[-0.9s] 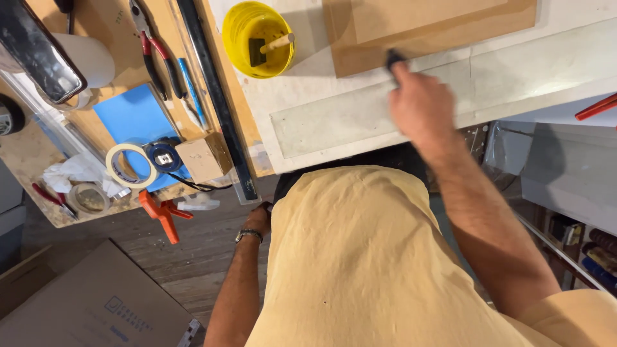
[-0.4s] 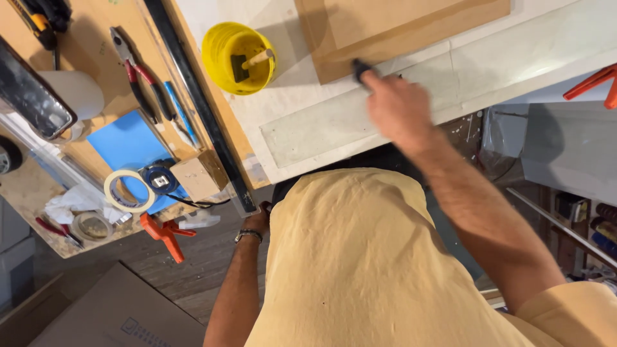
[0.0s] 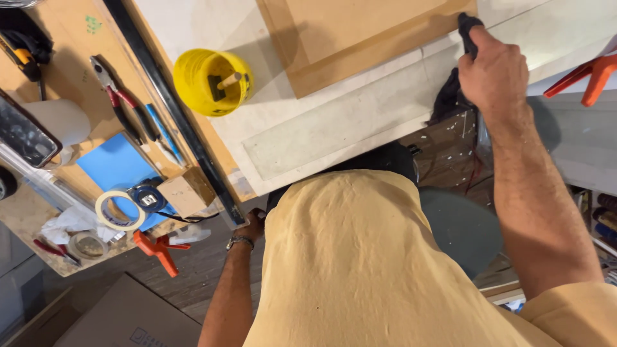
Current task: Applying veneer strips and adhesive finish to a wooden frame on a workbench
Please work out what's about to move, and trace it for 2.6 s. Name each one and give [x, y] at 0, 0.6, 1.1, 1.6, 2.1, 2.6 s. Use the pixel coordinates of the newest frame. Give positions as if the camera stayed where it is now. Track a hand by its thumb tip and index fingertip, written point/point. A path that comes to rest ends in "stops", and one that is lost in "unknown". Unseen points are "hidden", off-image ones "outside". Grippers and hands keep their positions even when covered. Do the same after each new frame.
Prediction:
black cloth rag: [468, 35] [471, 10] [442, 43] [309, 96] [297, 88] [321, 111]
left hand: [260, 220]/[266, 220] [298, 218]/[295, 204] [297, 214]/[297, 203] [277, 234]/[277, 223] [271, 231]/[275, 231] [279, 220]/[276, 208]
right hand: [473, 57]/[470, 30] [476, 34]/[470, 8] [449, 66]/[443, 51] [328, 118]/[316, 103] [313, 112]/[305, 96] [330, 125]/[329, 117]

